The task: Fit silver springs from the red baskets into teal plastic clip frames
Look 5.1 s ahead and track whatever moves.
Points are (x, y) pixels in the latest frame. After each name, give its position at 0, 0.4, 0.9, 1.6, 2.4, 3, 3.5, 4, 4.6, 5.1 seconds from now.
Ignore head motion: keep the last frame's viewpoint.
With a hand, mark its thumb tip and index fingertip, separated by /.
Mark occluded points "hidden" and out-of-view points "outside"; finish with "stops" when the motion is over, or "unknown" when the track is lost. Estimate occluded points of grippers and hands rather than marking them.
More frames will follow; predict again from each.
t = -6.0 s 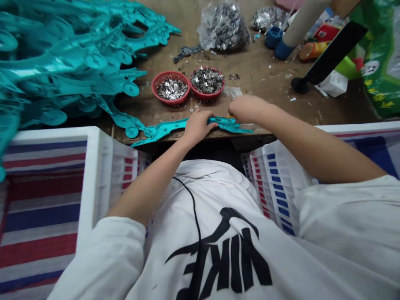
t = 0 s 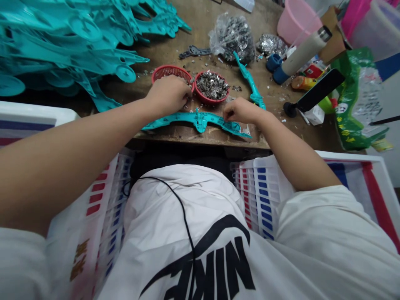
teal plastic clip frame: (201, 121) (200, 120) (200, 121) (201, 122) (201, 122) (198, 122) (194, 121) (191, 120) (191, 122) (188, 121)
small red and yellow screwdriver: (247, 104) (247, 104) (247, 104) (247, 104) (247, 104) (247, 104) (247, 104) (247, 104) (247, 104) (236, 101)
left hand: (187, 98)/(191, 101) (187, 102)/(193, 105) (178, 94)/(184, 92) (213, 107)/(208, 95) (217, 110)/(208, 104) (203, 138)/(215, 128) (203, 138)/(213, 130) (201, 136)/(204, 133) (187, 140)/(187, 138) (189, 138)/(192, 137)
right hand: (226, 120)/(224, 122) (225, 120)/(222, 121) (224, 124)/(221, 120) (224, 115)/(220, 113) (208, 114)/(202, 113) (218, 121)/(216, 121) (218, 121)/(216, 124) (218, 117)/(212, 118) (243, 86)/(239, 86) (239, 108)/(238, 105)

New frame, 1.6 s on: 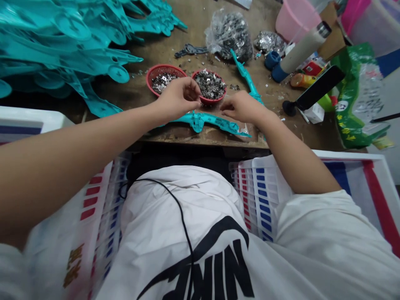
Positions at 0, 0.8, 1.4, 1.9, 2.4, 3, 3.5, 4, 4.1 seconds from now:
teal plastic clip frame: (197, 121) (197, 121) (195, 122) (191, 122) (187, 120) (188, 122) (185, 122) (196, 122) (199, 123)
small red and yellow screwdriver: (245, 102) (245, 102) (245, 102) (245, 102) (245, 102) (245, 102) (234, 100) stops
left hand: (209, 106)/(204, 94) (213, 110)/(204, 104) (201, 138)/(212, 128) (201, 138)/(211, 131) (198, 137)/(201, 133) (184, 141)/(185, 138) (186, 139)/(190, 137) (199, 138)/(204, 135) (201, 136)/(208, 129)
right hand: (222, 114)/(217, 113) (205, 114)/(199, 113) (215, 121)/(213, 120) (216, 121)/(214, 124) (215, 117)/(209, 118) (240, 85)/(236, 84) (237, 107)/(236, 104) (237, 103)/(237, 101) (232, 106)/(234, 106)

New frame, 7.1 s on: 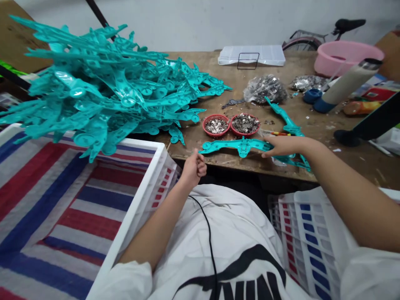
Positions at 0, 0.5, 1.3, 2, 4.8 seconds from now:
teal plastic clip frame: (243, 147) (232, 151) (216, 151) (222, 152) (221, 152)
small red and yellow screwdriver: (273, 133) (273, 133) (245, 147) (249, 142) (257, 137)
left hand: (196, 143)/(200, 158) (243, 167)/(247, 164) (230, 155)/(226, 154) (229, 153)/(232, 157) (231, 153)/(237, 152)
right hand: (259, 157)/(259, 145) (277, 129)/(275, 126) (246, 153)/(242, 154) (252, 144)/(247, 146) (241, 154)/(242, 155)

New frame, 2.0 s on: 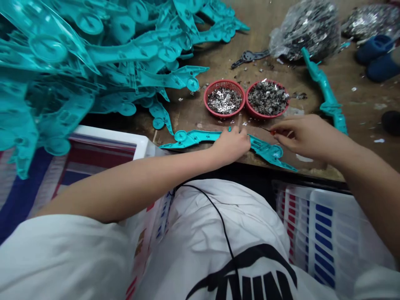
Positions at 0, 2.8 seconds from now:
small red and yellow screwdriver: (273, 132) (284, 122)
left hand: (240, 142)/(242, 146) (242, 141)/(249, 139)
right hand: (276, 133)/(266, 133) (256, 144)/(255, 143)

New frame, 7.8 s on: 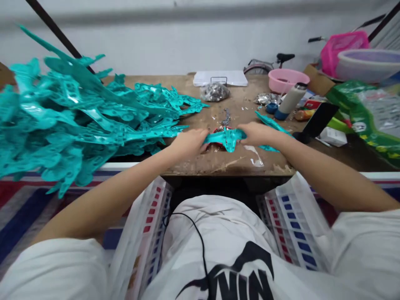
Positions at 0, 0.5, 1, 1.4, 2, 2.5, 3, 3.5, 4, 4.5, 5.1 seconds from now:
teal plastic clip frame: (229, 138) (221, 158) (211, 158) (207, 158) (202, 159) stops
small silver spring: hidden hidden (232, 133) (231, 136) (231, 135) (220, 141) hidden hidden hidden hidden hidden
left hand: (206, 145)/(208, 138) (206, 158)/(209, 159) (199, 161)/(199, 163) (216, 166)/(219, 165) (211, 144)/(213, 146) (218, 142)/(221, 141) (207, 138)/(208, 136) (200, 144)/(198, 146) (203, 144)/(202, 147) (217, 144)/(217, 143) (209, 140)/(210, 140)
right hand: (238, 145)/(234, 135) (227, 139)/(224, 138) (229, 137)/(232, 137) (229, 137)/(229, 138) (230, 137)/(232, 137) (215, 142)/(221, 142) (224, 155)/(224, 156) (222, 156)/(222, 160) (222, 157)/(221, 159) (218, 142)/(215, 143) (221, 151)/(220, 152)

